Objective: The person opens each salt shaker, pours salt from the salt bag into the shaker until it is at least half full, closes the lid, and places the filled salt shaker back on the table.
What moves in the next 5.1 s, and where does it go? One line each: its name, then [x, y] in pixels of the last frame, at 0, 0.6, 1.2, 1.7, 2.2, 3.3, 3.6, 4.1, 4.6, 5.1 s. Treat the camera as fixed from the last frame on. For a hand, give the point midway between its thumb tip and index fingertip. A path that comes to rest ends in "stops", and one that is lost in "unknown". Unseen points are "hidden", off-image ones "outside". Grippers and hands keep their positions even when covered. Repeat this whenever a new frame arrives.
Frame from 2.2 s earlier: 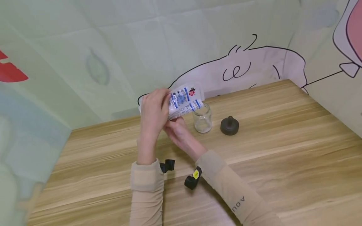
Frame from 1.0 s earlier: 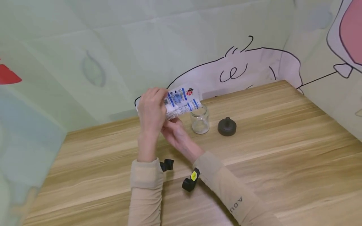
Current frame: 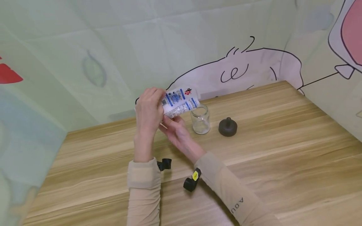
white and blue salt bag: [168, 104] [171, 104] [172, 104] [172, 103] [174, 103] stops
left hand: [157, 96] [162, 93] [164, 93] [165, 93] [167, 92] stops

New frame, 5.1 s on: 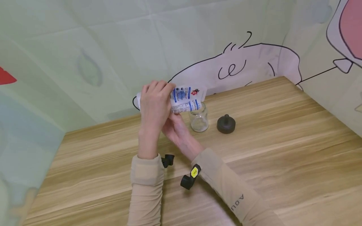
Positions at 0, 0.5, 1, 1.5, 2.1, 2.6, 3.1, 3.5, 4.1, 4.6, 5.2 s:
white and blue salt bag: [173, 100] [171, 100] [168, 100] stops
left hand: [166, 88] [160, 90] [158, 90] [157, 90] [158, 88] [143, 93] [141, 104] [141, 105] [140, 101] stops
right hand: [158, 105] [157, 106] [165, 103] [168, 102] [168, 102] [168, 101] [168, 102] [167, 102] [169, 101] stops

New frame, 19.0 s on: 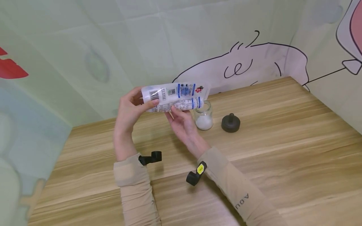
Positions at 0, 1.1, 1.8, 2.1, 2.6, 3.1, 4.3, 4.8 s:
right hand: [168, 100] [175, 97] [175, 98] [175, 97] [176, 97] [172, 98] [170, 99] [167, 100]

